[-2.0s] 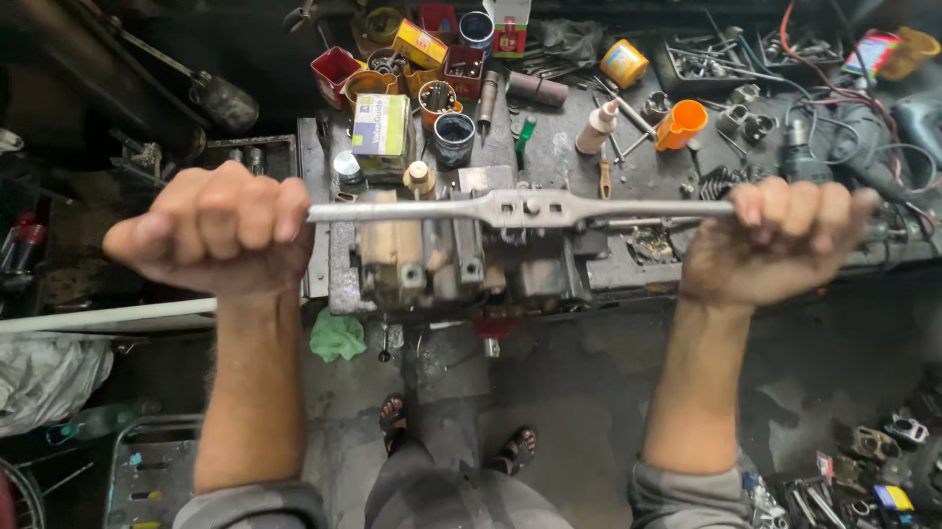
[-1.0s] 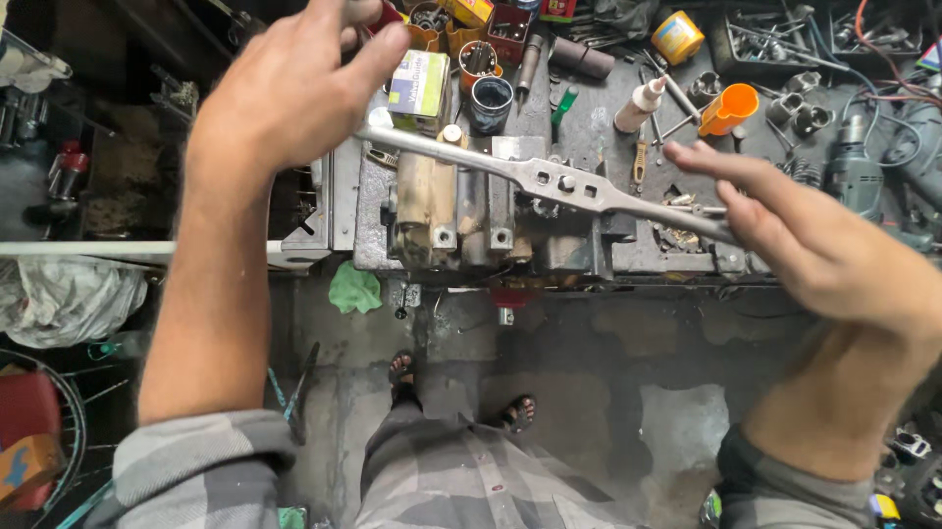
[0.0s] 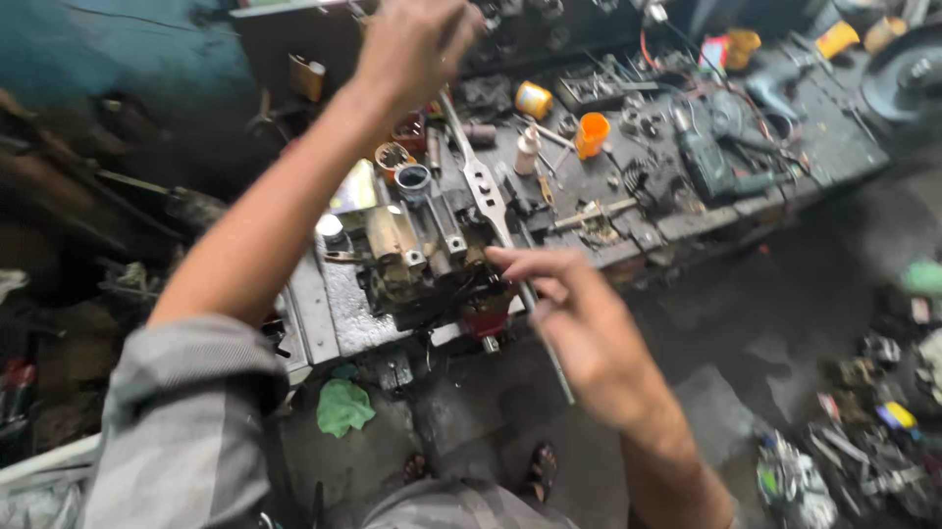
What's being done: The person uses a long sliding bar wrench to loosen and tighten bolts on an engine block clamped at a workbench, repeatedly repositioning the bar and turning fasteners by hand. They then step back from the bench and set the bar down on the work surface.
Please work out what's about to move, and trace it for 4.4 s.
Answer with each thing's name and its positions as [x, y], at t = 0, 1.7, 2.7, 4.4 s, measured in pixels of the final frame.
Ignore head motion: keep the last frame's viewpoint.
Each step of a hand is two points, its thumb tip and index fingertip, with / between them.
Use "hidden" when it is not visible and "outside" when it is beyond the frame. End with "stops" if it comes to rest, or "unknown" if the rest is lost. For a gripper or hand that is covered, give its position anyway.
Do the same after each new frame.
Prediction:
left hand: [469, 27]/[467, 33] [275, 58]/[280, 64] [513, 6]/[520, 23] unknown
right hand: [551, 314]/[521, 277] [643, 212]/[632, 202] [456, 390]/[444, 411] [572, 406]/[559, 368]

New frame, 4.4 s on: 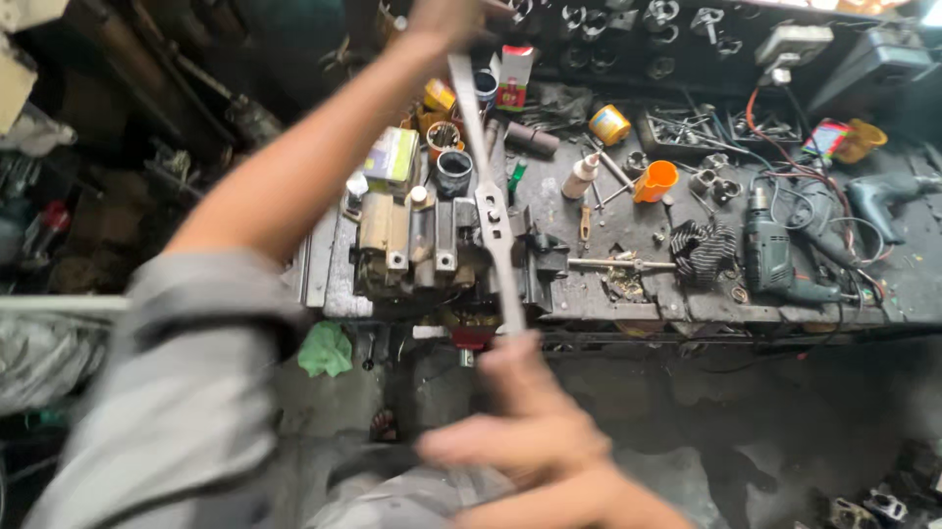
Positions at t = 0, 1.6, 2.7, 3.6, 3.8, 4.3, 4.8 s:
right hand: [484, 494]/[480, 454] [610, 399]/[656, 400] [470, 78]/[437, 48] [420, 493]/[387, 443] [556, 409]/[546, 371] [465, 40]/[463, 9] [468, 117]/[417, 108]

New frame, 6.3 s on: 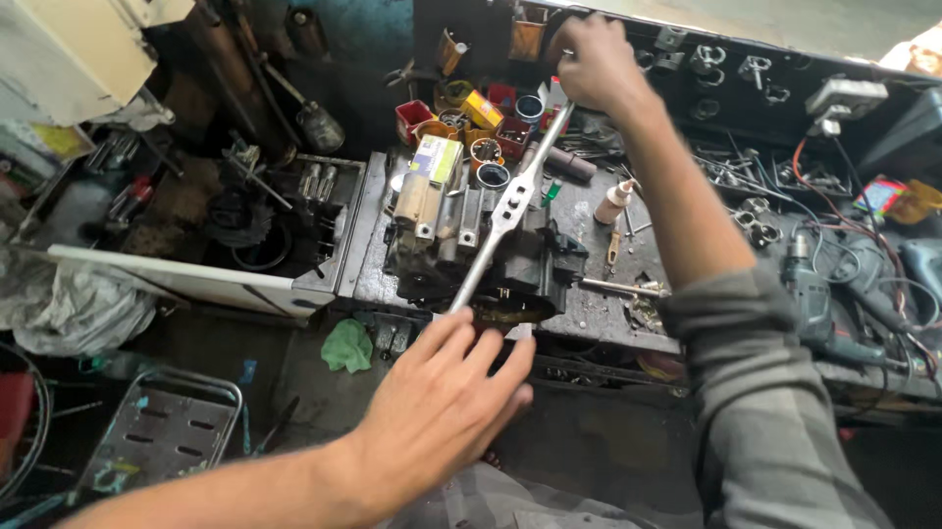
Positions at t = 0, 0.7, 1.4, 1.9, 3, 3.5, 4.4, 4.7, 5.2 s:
long steel tap wrench: [514, 203] [517, 215] [521, 204] [519, 211] [526, 221] [520, 213] [516, 213] [525, 214] [514, 207]
left hand: [514, 388]/[519, 329] [355, 153]/[356, 109] [500, 345]/[510, 336] [488, 339]/[525, 300] [669, 129]/[664, 133] [494, 382]/[533, 311] [635, 40]/[649, 63] [652, 117]/[639, 119] [506, 428]/[541, 347]
right hand: [565, 75]/[549, 61] [622, 176]/[615, 181] [660, 272]/[683, 286] [523, 107]/[505, 81] [476, 321]/[489, 336] [574, 55]/[576, 43] [425, 385]/[415, 390] [471, 361]/[486, 366] [589, 63]/[585, 48]

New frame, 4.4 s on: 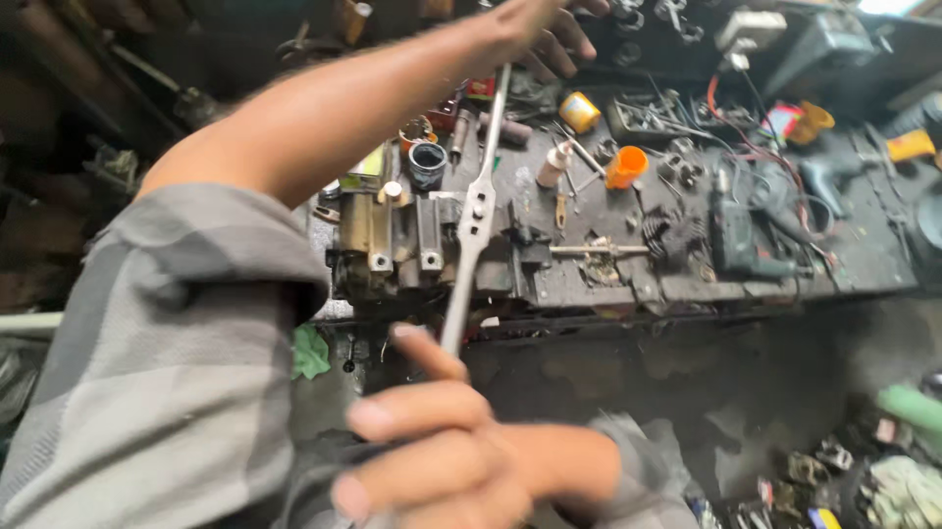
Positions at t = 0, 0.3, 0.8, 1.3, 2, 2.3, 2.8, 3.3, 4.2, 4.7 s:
long steel tap wrench: [477, 216] [480, 207] [475, 211] [476, 217] [479, 220] [478, 214] [466, 194] [459, 173] [473, 202] [468, 192]
left hand: outside/[581, 14] [607, 87]/[589, 87] [523, 477]/[544, 380] [479, 364]/[456, 321] outside [606, 58]/[568, 89] [352, 78]/[331, 89] [320, 303]/[315, 309] [454, 78]/[464, 42] [408, 38]/[377, 70]
right hand: [435, 480]/[422, 483] [488, 447]/[506, 446] [525, 23]/[517, 5] [455, 123]/[409, 106] [596, 437]/[597, 456] [369, 506]/[359, 504] [676, 332]/[659, 344] [571, 3]/[575, 14] [442, 456]/[457, 441] [614, 361]/[585, 370]

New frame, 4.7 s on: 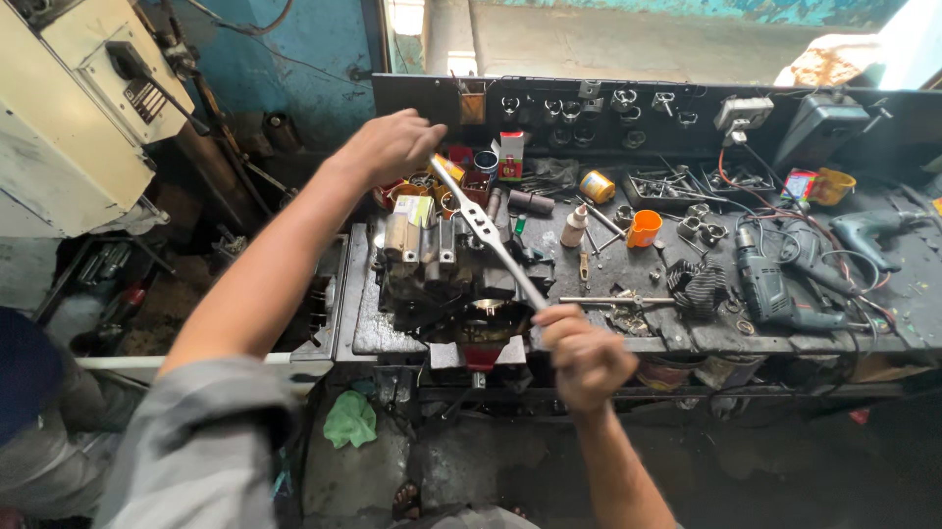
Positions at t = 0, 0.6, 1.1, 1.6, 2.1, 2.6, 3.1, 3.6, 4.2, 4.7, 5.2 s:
long steel tap wrench: [480, 222] [499, 220] [485, 224] [526, 235] [481, 230] [501, 238] [503, 228] [499, 228] [498, 226] [496, 223] [478, 220]
left hand: [441, 130]/[422, 154] [549, 414]/[547, 413] [442, 440]/[442, 422] [388, 474]/[375, 464] [391, 493]/[384, 488] [383, 460]/[379, 456] [380, 441]/[377, 433] [414, 472]/[408, 465] [418, 470]/[409, 460] [397, 480]/[391, 474] [399, 487]/[395, 479]
right hand: [592, 336]/[575, 353] [416, 150]/[421, 148] [428, 450]/[424, 423] [515, 171]/[530, 181] [650, 370]/[603, 324] [757, 379]/[692, 307] [675, 259]/[661, 227] [628, 267]/[615, 239] [591, 254]/[613, 234] [505, 222]/[544, 215] [526, 252]/[491, 265]

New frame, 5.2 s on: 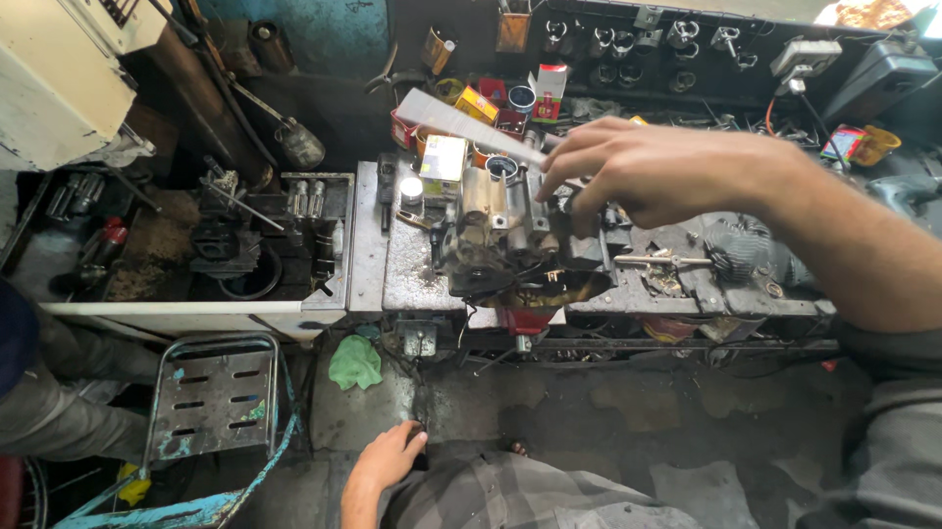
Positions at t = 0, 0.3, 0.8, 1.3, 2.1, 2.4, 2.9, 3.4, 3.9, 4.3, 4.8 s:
long steel tap wrench: [567, 173] [585, 180] [584, 183] [583, 191] [759, 213] [657, 387] [599, 394] [591, 375] [576, 379] [538, 454] [574, 502]
small steel threading tap: hidden hidden hidden hidden hidden [643, 390] [623, 400] [551, 363] [467, 429] [451, 462] [476, 477]
left hand: [423, 436]/[416, 427] [424, 426]/[416, 420] [429, 431]/[423, 425] [428, 428]/[422, 422] [440, 443]/[433, 438] [507, 430]/[504, 426] [618, 415]/[616, 399] [554, 378]/[557, 371] [470, 433]/[454, 429] [454, 468]/[437, 465] [479, 480]/[469, 487]
right hand: [621, 216]/[580, 229] [591, 179]/[602, 158] [586, 183]/[624, 165] [587, 207]/[572, 186] [746, 226]/[745, 218] [654, 375]/[649, 372] [575, 372]/[563, 372] [565, 365]/[554, 367] [534, 390]/[524, 389] [514, 432]/[512, 423] [564, 510]/[566, 504]

